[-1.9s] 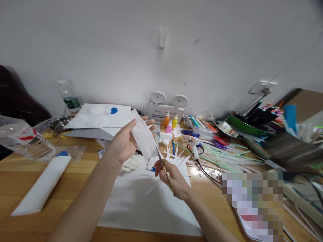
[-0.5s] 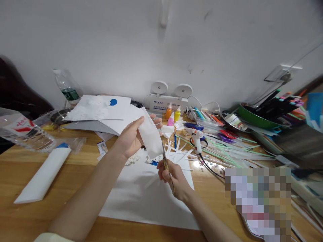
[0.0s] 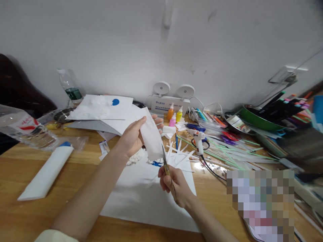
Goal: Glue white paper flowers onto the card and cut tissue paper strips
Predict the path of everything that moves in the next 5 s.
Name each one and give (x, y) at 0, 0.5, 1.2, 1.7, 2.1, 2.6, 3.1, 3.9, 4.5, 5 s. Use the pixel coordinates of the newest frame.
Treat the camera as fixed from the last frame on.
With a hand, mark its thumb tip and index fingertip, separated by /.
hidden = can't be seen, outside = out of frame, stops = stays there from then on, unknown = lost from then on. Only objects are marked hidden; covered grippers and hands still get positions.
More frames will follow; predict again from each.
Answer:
white tissue paper strip: (151, 135) (151, 135) (150, 135) (151, 135) (158, 140) (160, 144) (159, 143) (160, 143) (163, 148) (165, 146)
gold-handled scissors: (167, 170) (167, 170) (166, 170) (167, 170) (170, 170) (172, 169) (171, 169) (172, 168) (173, 167) (175, 165)
left hand: (148, 118)/(157, 116) (148, 118)/(157, 116) (147, 118)/(156, 115) (149, 119)/(159, 117) (156, 124)/(166, 122) (160, 127)/(170, 125) (159, 126)/(168, 122) (160, 127)/(170, 123) (166, 131)/(175, 128) (174, 149)/(176, 130)
right hand: (166, 176)/(160, 180) (165, 177)/(161, 181) (160, 175)/(161, 181) (164, 173)/(160, 181) (169, 172)/(161, 178) (169, 170)/(162, 177) (167, 170)/(163, 178) (169, 169)/(162, 177) (170, 169)/(168, 182) (172, 165)/(169, 179)

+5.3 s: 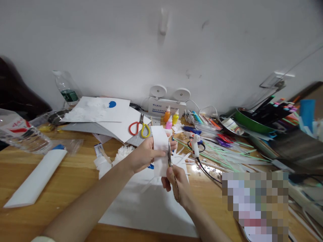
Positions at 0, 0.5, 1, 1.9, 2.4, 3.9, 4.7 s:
white tissue paper strip: (161, 151) (163, 149) (163, 149) (163, 148) (162, 149) (165, 155) (168, 162)
gold-handled scissors: (171, 167) (173, 165) (173, 165) (172, 167) (170, 167) (173, 166) (178, 163)
left hand: (170, 154)/(173, 136) (168, 145)/(168, 141) (169, 147)/(168, 143) (167, 137)/(173, 134) (166, 137)/(173, 134) (170, 139)/(177, 137) (175, 147)/(183, 147)
right hand: (167, 168)/(165, 181) (168, 165)/(166, 181) (169, 165)/(167, 179) (166, 166)/(166, 182) (166, 167)/(166, 182) (166, 164)/(166, 176) (172, 161)/(169, 172)

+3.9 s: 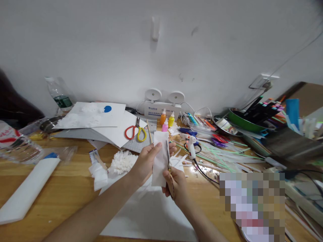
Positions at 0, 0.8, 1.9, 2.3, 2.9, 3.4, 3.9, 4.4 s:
white tissue paper strip: (160, 159) (164, 166) (148, 146) (136, 138) (144, 143) stops
gold-handled scissors: (170, 169) (174, 166) (171, 162) (160, 172) (159, 176) stops
left hand: (165, 143)/(172, 140) (170, 151)/(178, 150) (150, 133)/(157, 127) (131, 122)/(139, 116) (141, 128)/(149, 122) (140, 127)/(147, 121) stops
right hand: (162, 168)/(163, 180) (168, 165)/(166, 176) (173, 160)/(161, 171) (156, 177)/(153, 184) (153, 180)/(151, 186) (154, 182)/(153, 189) (153, 183)/(154, 192) (150, 182)/(155, 191)

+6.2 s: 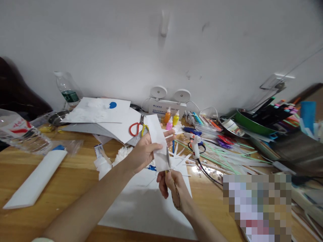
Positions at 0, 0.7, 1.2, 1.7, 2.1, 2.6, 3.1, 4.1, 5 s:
white tissue paper strip: (158, 143) (158, 144) (158, 144) (159, 145) (159, 144) (159, 144) (160, 146) (163, 152) (162, 151)
left hand: (165, 145)/(161, 121) (162, 138)/(166, 124) (160, 133)/(167, 125) (161, 134)/(169, 127) unknown

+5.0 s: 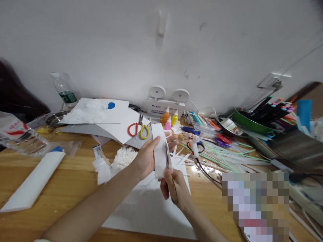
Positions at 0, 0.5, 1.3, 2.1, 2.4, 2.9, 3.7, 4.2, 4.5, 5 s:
white tissue paper strip: (160, 151) (164, 156) (163, 154) (166, 158) (166, 159) (165, 159) (165, 163) stops
gold-handled scissors: (169, 169) (172, 167) (171, 168) (173, 166) stops
left hand: (162, 137)/(169, 129) (168, 143)/(175, 137) (165, 140)/(173, 134) (169, 143)/(176, 138) (169, 144)/(177, 139) (168, 142)/(174, 137) (170, 145)/(179, 141) stops
right hand: (165, 168)/(160, 187) (169, 166)/(166, 188) (165, 167)/(166, 187) (169, 165)/(168, 183) (169, 164)/(167, 178) (167, 165)/(167, 180) (169, 166)/(165, 180) (170, 164)/(166, 178) stops

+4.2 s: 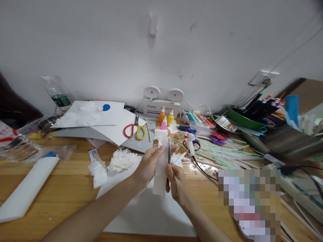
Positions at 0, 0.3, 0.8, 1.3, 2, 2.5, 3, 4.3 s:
white tissue paper strip: (161, 165) (161, 165) (161, 164) (160, 166) (161, 167) (151, 154) (135, 140) (139, 142)
gold-handled scissors: (170, 165) (170, 164) (169, 165) (168, 167) (169, 164) (169, 160) (161, 169) (156, 175)
left hand: (165, 146)/(174, 143) (165, 146)/(175, 144) (165, 145)/(173, 142) (163, 142)/(170, 138) (165, 145)/(175, 143) (152, 134)/(159, 129) (127, 118)/(137, 114) (131, 120)/(141, 115)
right hand: (165, 164)/(163, 178) (165, 164)/(163, 178) (163, 164)/(163, 177) (162, 165)/(162, 179) (163, 163)/(164, 180) (176, 152)/(160, 171) (155, 172)/(154, 180) (150, 181)/(149, 187)

